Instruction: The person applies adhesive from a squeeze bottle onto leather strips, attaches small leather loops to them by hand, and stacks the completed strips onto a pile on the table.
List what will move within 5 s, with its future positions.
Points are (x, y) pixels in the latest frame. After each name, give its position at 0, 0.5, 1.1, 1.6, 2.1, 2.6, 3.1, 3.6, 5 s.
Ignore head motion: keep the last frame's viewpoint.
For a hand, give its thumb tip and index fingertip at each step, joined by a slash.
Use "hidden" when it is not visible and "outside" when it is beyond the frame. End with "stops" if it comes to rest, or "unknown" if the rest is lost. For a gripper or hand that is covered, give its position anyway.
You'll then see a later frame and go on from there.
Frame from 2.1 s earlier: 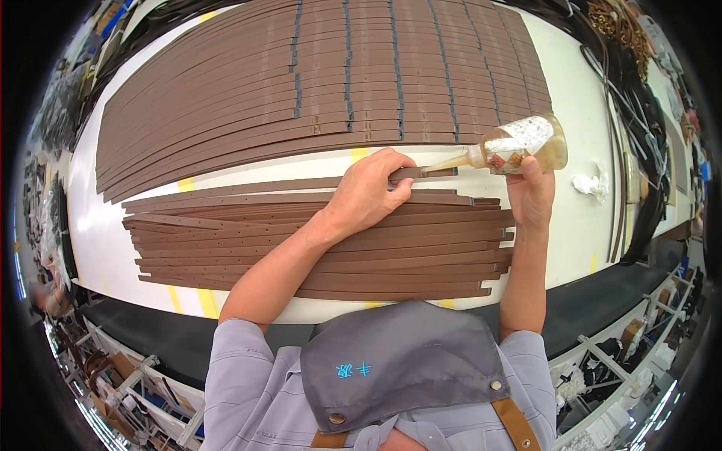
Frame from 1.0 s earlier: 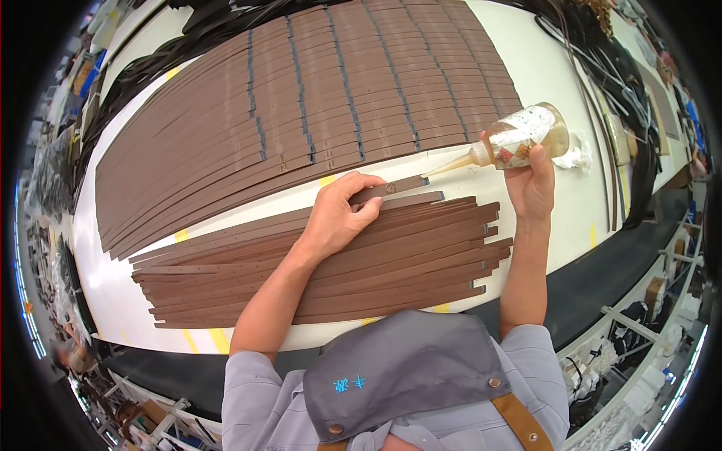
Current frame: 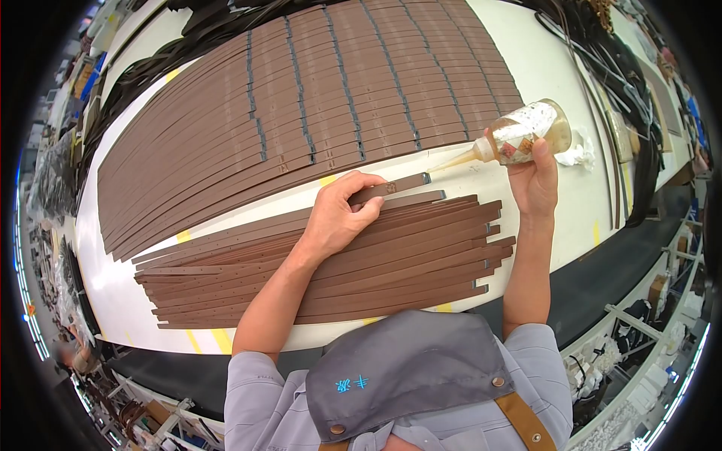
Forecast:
glue squeeze bottle: (520, 134) (521, 135) (516, 137) (531, 138) (525, 138) (523, 138) (522, 138) (577, 181) (591, 229)
brown leather strip: (279, 220) (278, 221) (279, 219) (276, 219) (274, 220) (275, 220) (276, 221) (280, 224) (250, 231)
right hand: (543, 141)/(523, 112) (543, 142)/(524, 112) (533, 142)/(515, 115) (567, 138)/(527, 113) (559, 136)/(523, 112) (559, 136)/(517, 112) (556, 136)/(516, 114) (586, 183)/(568, 165) (422, 202)/(422, 189)

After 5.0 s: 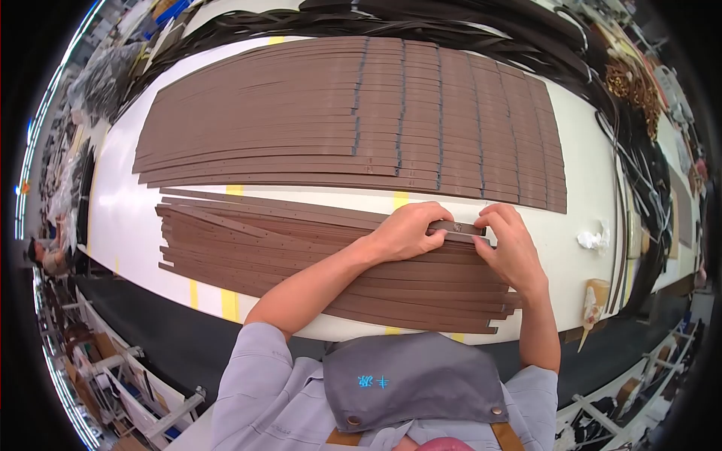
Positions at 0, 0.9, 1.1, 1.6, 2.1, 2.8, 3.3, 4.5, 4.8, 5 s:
brown leather strip: (319, 210) (272, 197) (256, 184) (258, 179) (261, 178) (264, 178) (283, 181) (276, 177) stops
crumpled white tissue: (593, 237) (593, 237) (593, 237) (593, 237) (593, 237) (593, 237) hidden (564, 241) (559, 241) (555, 241)
left hand: (442, 231)/(448, 219) (194, 209)/(196, 195) (187, 201)/(188, 187) (207, 190)/(207, 178) (211, 186)/(208, 174) (212, 184)/(207, 178) (211, 184)/(207, 177) (186, 271)/(183, 242) unknown
right hand: (478, 238)/(483, 228) (402, 207)/(405, 196) (375, 194)/(376, 185) (381, 185)/(381, 176) (385, 185)/(385, 176) (384, 182)/(390, 170) (536, 181)/(541, 179) (574, 226)/(577, 231) unknown

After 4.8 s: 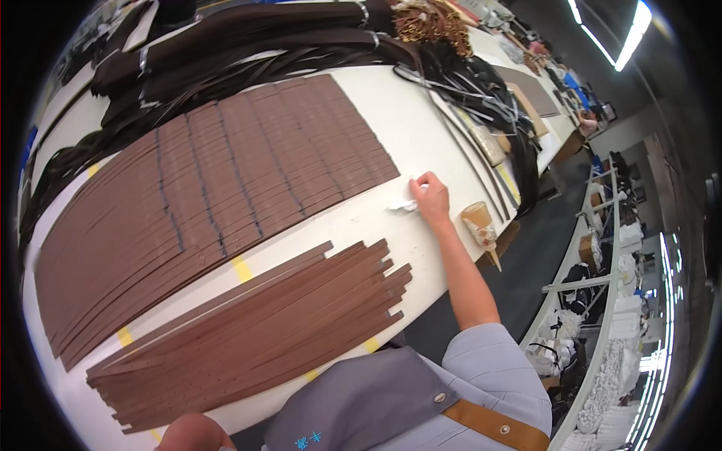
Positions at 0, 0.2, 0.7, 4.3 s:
crumpled white tissue: (410, 201) (408, 203) (408, 203) (442, 193)

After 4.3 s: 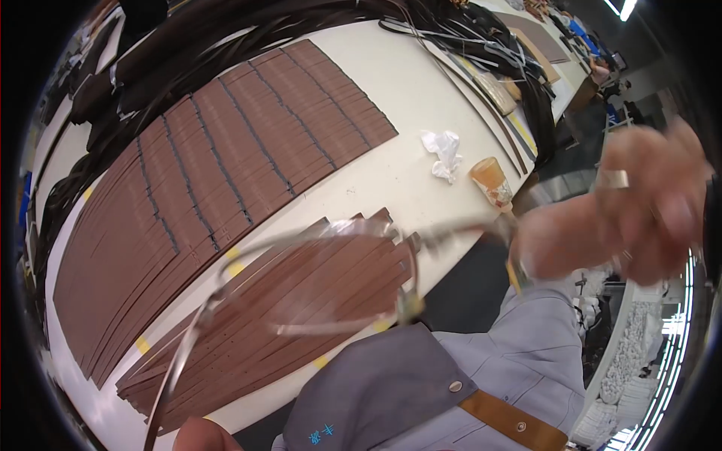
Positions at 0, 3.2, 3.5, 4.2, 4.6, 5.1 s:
metal-framed eyeglasses: hidden (453, 311) (353, 355) (336, 367) (337, 389) (336, 367)

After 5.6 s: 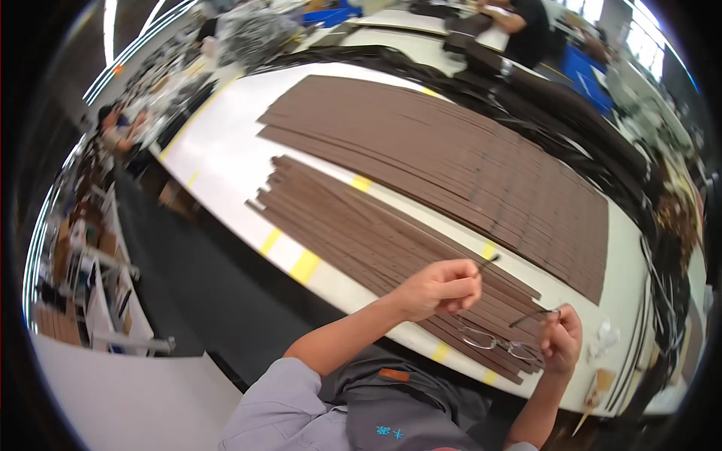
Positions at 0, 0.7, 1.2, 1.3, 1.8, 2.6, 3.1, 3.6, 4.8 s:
glue squeeze bottle: (598, 389) (598, 389) (598, 389) (598, 389) (598, 389) (609, 383) (626, 410) (637, 389) (629, 374)
metal-framed eyeglasses: (501, 343) (589, 370) hidden hidden hidden hidden hidden hidden hidden
left hand: (475, 282)/(464, 290) (526, 401)/(540, 397) unknown
right hand: (554, 322)/(553, 321) (630, 422)/(643, 415) unknown

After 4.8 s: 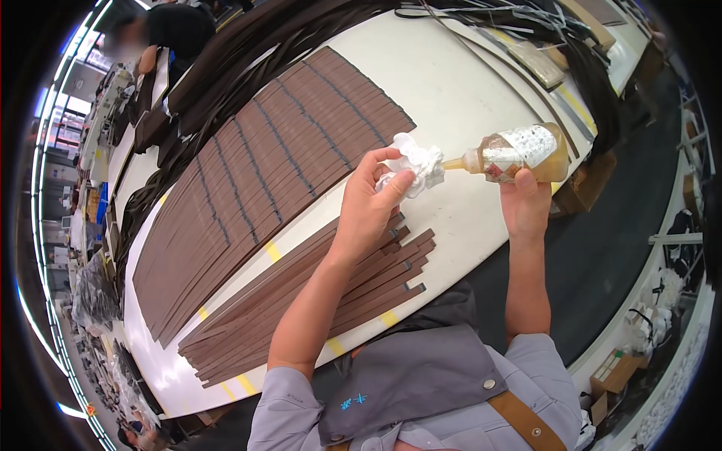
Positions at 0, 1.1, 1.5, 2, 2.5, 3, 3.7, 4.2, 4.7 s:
glue squeeze bottle: (518, 154) (555, 167) (586, 187) (582, 156) (539, 141) (538, 145) (538, 145) (538, 145) (536, 136)
crumpled white tissue: (415, 165) (449, 245) (433, 193) (454, 135) (458, 129) (440, 121) stops
left hand: (409, 172)/(407, 161) (443, 226)/(450, 242) (423, 181)/(428, 193) (446, 146)/(434, 135) (466, 155)/(447, 134) (237, 297)/(239, 295) (231, 320)/(228, 314) (309, 356)/(283, 330) (290, 265)/(285, 253)
right hand: (526, 171)/(519, 131) (570, 203)/(547, 137) (578, 214)/(576, 153) (599, 164)/(580, 142) (533, 156)/(540, 134) (367, 251)/(353, 224) (340, 255)/(329, 237) (388, 237)/(380, 223) (529, 144)/(537, 120)

